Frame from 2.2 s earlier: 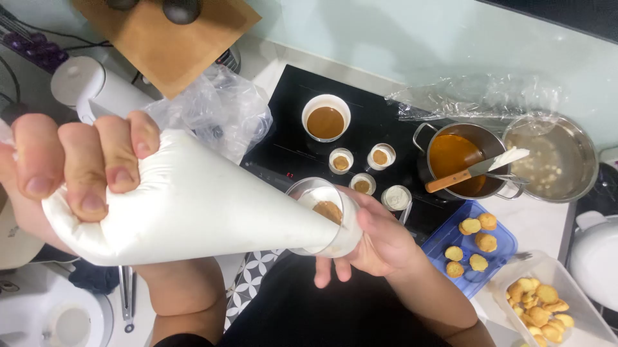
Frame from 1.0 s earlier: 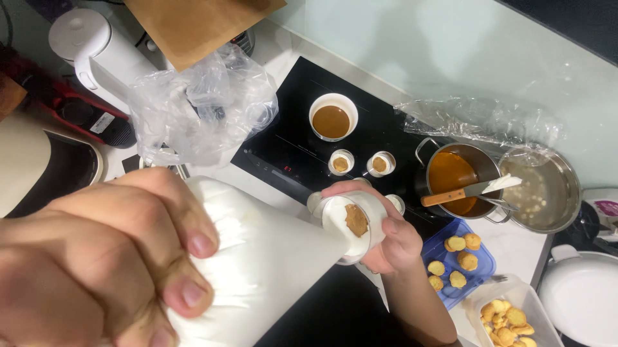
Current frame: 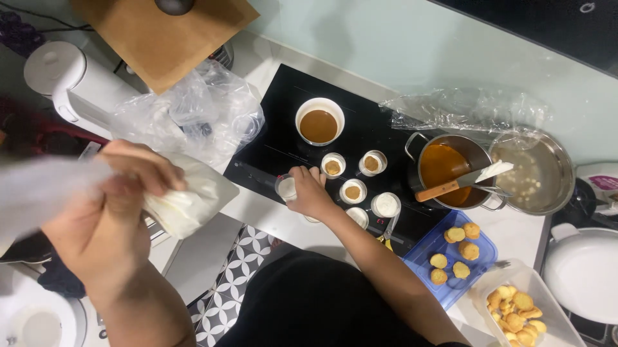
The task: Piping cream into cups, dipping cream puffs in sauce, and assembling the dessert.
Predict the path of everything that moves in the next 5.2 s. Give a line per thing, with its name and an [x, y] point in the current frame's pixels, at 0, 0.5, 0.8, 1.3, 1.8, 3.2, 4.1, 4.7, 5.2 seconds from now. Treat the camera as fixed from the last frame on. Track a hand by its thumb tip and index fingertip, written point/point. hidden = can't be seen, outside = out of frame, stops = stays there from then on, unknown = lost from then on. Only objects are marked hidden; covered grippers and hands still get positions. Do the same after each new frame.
piping bag of white cream: [188, 196] [164, 193] [176, 212] [212, 217] [216, 232] [188, 224] [215, 277] [232, 292] [151, 227]
small clear cup of cream: [333, 166] [333, 167] [324, 171] [365, 233] [368, 243] [334, 238] [340, 252] [331, 244] [334, 198]
left hand: [120, 175]/[153, 188] outside/[72, 209] outside/[59, 238] outside/[78, 251] outside/[66, 268] outside/[47, 230] outside outside [90, 234]/[63, 267]
right hand: [291, 203]/[290, 177] [333, 180]/[341, 161] [318, 190]/[335, 152] [323, 253]/[370, 198] [333, 275]/[362, 201] [366, 209]/[312, 201] [370, 209]/[315, 211] [360, 204]/[308, 207] [364, 196]/[318, 166]

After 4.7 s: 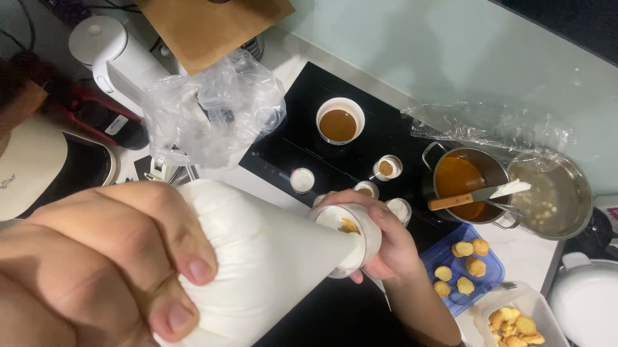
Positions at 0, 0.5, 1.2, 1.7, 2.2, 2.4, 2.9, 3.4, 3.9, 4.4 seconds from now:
piping bag of white cream: [256, 265] [176, 200] [221, 150] [201, 167] [240, 217] [243, 217] [242, 218] [240, 213] [232, 199] [228, 201]
small clear cup of cream: [345, 239] [351, 195] [334, 175] stops
small clear cup of cream: [366, 190] hidden hidden [359, 187] [356, 230] [359, 233] [355, 241] [351, 243] [351, 234] [354, 244]
left hand: [164, 345]/[82, 334] [122, 199]/[93, 227] [128, 134]/[174, 146] [44, 144]/[100, 157] [24, 207]/[115, 243] [23, 207]/[116, 238] [41, 180]/[102, 225] [59, 151]/[111, 202] [47, 110]/[115, 173] [35, 84]/[110, 171]
right hand: [377, 203]/[325, 201] [382, 196]/[337, 162] [338, 190]/[360, 170] [348, 203]/[366, 172] [335, 253]/[382, 196] [333, 264]/[381, 197] [356, 282]/[364, 194] [393, 244]/[350, 198] [399, 242]/[323, 203] [386, 205]/[322, 216]

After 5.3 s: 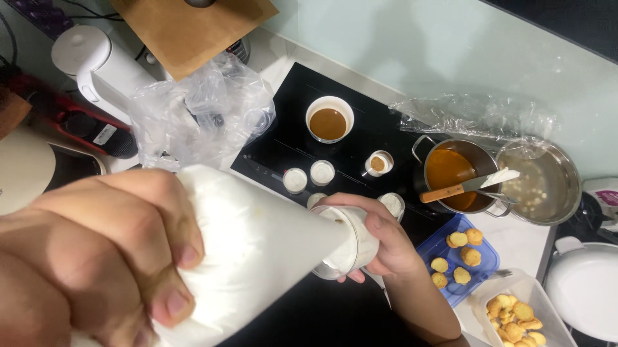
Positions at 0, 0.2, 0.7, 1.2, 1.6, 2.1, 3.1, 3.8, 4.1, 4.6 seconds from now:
piping bag of white cream: [241, 251] [244, 247] [228, 173] [201, 154] [220, 175] [217, 204] [212, 208] [215, 202] [204, 217] [243, 259]
small clear cup of cream: [345, 241] [343, 240] [351, 182] [355, 187] stops
small clear cup of cream: [379, 163] [379, 163] [379, 163] [377, 164] [349, 174] [351, 220] [348, 238] [341, 234] [342, 238] [345, 240]
left hand: outside/[60, 333] [97, 344]/[60, 325] [178, 127]/[203, 127] [44, 128]/[126, 138] outside/[98, 183] outside/[97, 232] outside/[73, 198] outside/[79, 171] outside/[47, 238] [187, 330]/[76, 336]
right hand: [376, 212]/[320, 205] [374, 211]/[320, 202] [345, 195]/[354, 170] [369, 172]/[387, 152] [335, 200]/[369, 151] [323, 250]/[368, 186] [387, 245]/[324, 191] [360, 192]/[302, 224] [366, 197]/[310, 216] [370, 197]/[311, 214]

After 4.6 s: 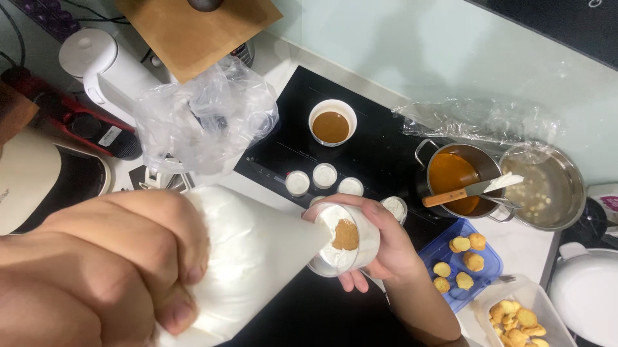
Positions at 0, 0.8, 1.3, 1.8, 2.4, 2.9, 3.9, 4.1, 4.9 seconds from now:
piping bag of white cream: [241, 255] [171, 200] [262, 192] [288, 136] stops
small clear cup of cream: [343, 238] [355, 201] [431, 201] [575, 346] outside outside [545, 294] [539, 286] [503, 254]
small golden cream puff: [441, 284] [441, 284] [441, 284] [441, 284] [446, 276] [451, 269] [345, 139] [348, 140] [347, 129]
left hand: [184, 320]/[78, 322] [128, 239]/[117, 243] [281, 168]/[270, 161] [371, 211]/[369, 210] [440, 276]/[444, 271] [451, 272]/[452, 263] [342, 142]/[341, 130] [350, 139]/[348, 132] [346, 131]/[344, 127]
right hand: [368, 196]/[310, 213] [391, 194]/[338, 174] [414, 219]/[452, 194] [529, 338]/outside outside [556, 343]/outside [498, 298]/[558, 299] [492, 293]/[553, 291] [458, 268]/[510, 254]

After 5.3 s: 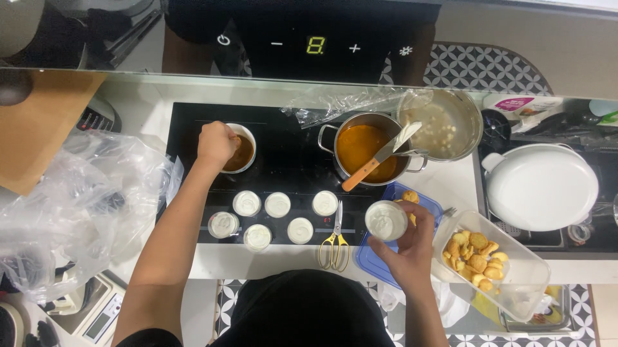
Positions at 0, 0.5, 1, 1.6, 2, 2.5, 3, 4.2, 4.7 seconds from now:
small clear cup of cream: [386, 221] [359, 216] [326, 204] [312, 208] [301, 177] [292, 171] stops
small clear cup of cream: [324, 203] [324, 203] hidden hidden hidden hidden hidden [463, 274] [421, 244]
small golden cream puff: [237, 144] [242, 152] [298, 184] [310, 210] [301, 179] [292, 172] stops
small golden cream puff: [399, 202] [399, 202] [399, 202] [399, 202] [399, 202] [399, 202] [399, 202] [409, 211] [228, 140]
left hand: [237, 141]/[234, 138] [246, 157]/[241, 153] [292, 185]/[294, 175] [304, 216]/[311, 209] [277, 187]/[274, 179] [304, 187]/[302, 180] [411, 199]/[412, 194] [403, 216]/[401, 206] [230, 139]/[220, 133]
right hand: [370, 241]/[402, 208] [347, 238]/[374, 201] [319, 226]/[337, 183] [303, 230]/[316, 183] [301, 190]/[302, 166] [304, 208]/[316, 176] [343, 238]/[337, 214] [435, 288]/[451, 254] [403, 261]/[418, 227]

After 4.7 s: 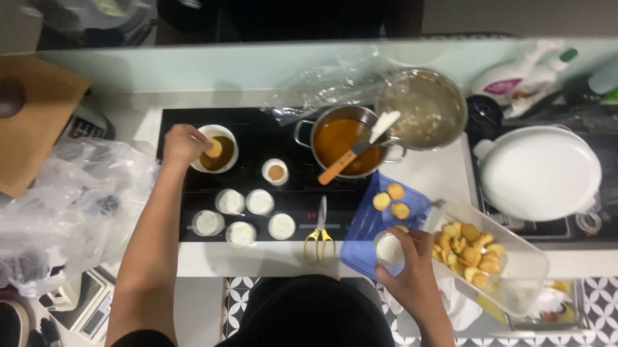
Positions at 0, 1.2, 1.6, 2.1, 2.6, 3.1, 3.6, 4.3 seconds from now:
small clear cup of cream: [390, 249] [354, 238] [351, 234] [349, 229] [323, 211] [310, 210] [306, 211] [289, 199]
small golden cream puff: [212, 147] [221, 147] [218, 144] [224, 145] [249, 160] [313, 210] [311, 211] [289, 200]
left hand: [214, 147]/[205, 142] [220, 148]/[211, 141] [214, 143]/[211, 137] [218, 140]/[214, 141] [239, 159]/[241, 153] [302, 213]/[292, 202] [290, 215]/[293, 210] [276, 208]/[272, 203]
right hand: [379, 267]/[390, 230] [338, 257]/[344, 219] [336, 255]/[341, 215] [336, 249]/[340, 211] [308, 230]/[322, 195] [294, 231]/[308, 190] [297, 234]/[300, 192] [282, 242]/[287, 209]

